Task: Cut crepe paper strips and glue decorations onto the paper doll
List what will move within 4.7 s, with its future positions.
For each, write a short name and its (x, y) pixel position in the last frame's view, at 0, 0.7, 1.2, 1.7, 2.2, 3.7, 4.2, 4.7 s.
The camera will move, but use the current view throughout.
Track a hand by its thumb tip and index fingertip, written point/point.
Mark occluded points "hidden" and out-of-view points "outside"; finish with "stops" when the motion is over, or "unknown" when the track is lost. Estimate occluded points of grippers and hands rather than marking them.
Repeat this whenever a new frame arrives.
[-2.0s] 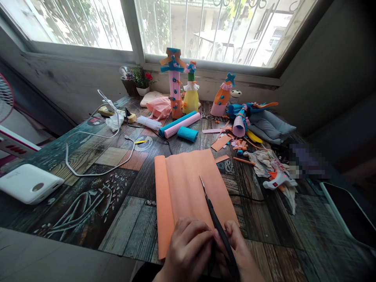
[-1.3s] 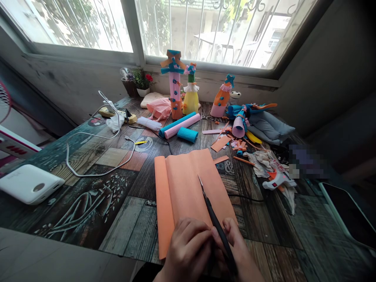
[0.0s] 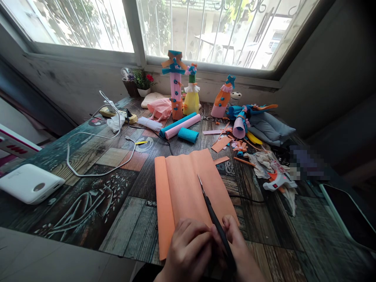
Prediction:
black-handled scissors: (213, 216) (213, 213) (213, 210) (212, 208) (212, 206) (212, 202) (211, 200) (210, 198)
right hand: (213, 226)/(224, 234) (215, 223)/(225, 230) (214, 217)/(226, 227) (214, 215)/(224, 224) (209, 214)/(222, 221) (209, 205)/(223, 212) (208, 204)/(224, 210) (207, 201)/(222, 208)

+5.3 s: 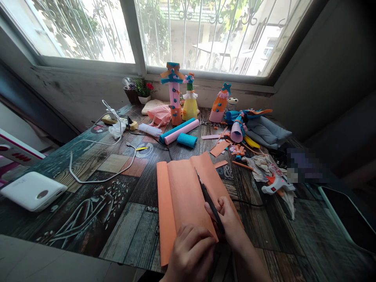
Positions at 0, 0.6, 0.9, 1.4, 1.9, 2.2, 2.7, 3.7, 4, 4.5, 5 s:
black-handled scissors: (209, 201) (208, 197) (208, 196) (207, 194) (206, 190) (206, 188) (205, 188) (205, 185) (205, 184) stops
right hand: (204, 204)/(220, 208) (204, 200)/(219, 205) (204, 200)/(219, 205) (203, 196)/(219, 203) (201, 193)/(217, 199) stops

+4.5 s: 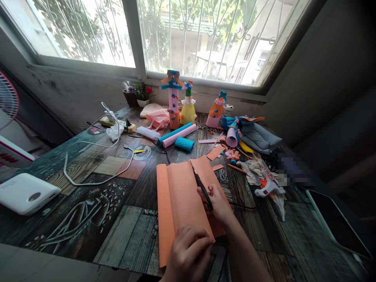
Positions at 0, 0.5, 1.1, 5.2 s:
black-handled scissors: (201, 186) (201, 184) (201, 184) (233, 183)
left hand: (206, 243)/(213, 244) (205, 242)/(211, 245) (201, 238)/(208, 236) unknown
right hand: (197, 186)/(210, 191) (195, 184)/(210, 188) (195, 183)/(209, 189) (218, 189)/(216, 180)

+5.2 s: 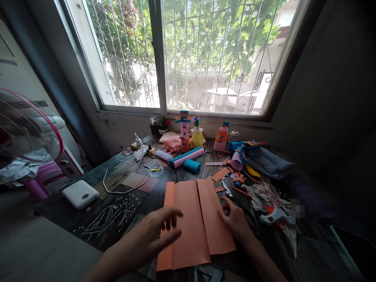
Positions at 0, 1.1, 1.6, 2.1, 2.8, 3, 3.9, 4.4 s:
partly rolled orange crepe paper sheet: (185, 222) (161, 206) (144, 202) stops
orange crepe paper strip: (215, 216) (219, 206) (196, 221) (192, 226) (200, 220) (200, 207) stops
long blue crepe paper roll: (184, 155) (184, 155) (184, 155) (184, 155) (184, 155) (184, 155) (190, 151) (192, 144)
black glue gun power cord: hidden (200, 192) (200, 192) (209, 202) (211, 194) (209, 191) (211, 193) (211, 193)
right hand: (219, 208)/(218, 199) (224, 204)/(222, 198) (204, 223)/(200, 213) (215, 208)/(211, 207) (217, 201)/(214, 205) (214, 209)/(208, 212) (219, 208)/(215, 199) (223, 206)/(221, 194)

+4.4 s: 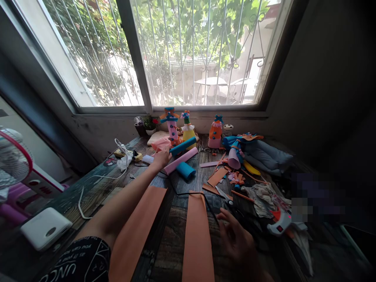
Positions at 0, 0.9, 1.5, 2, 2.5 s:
long blue crepe paper roll: (182, 146) (195, 234) (201, 245) (172, 261) (172, 252)
left hand: (174, 154)/(172, 151) (194, 247)/(205, 229) (192, 240)/(191, 219) (164, 237)/(164, 223) (167, 224)/(166, 211)
right hand: (223, 226)/(220, 212) (198, 234)/(194, 228) (215, 229)/(213, 225) (195, 248)/(193, 241) (195, 233)/(193, 215)

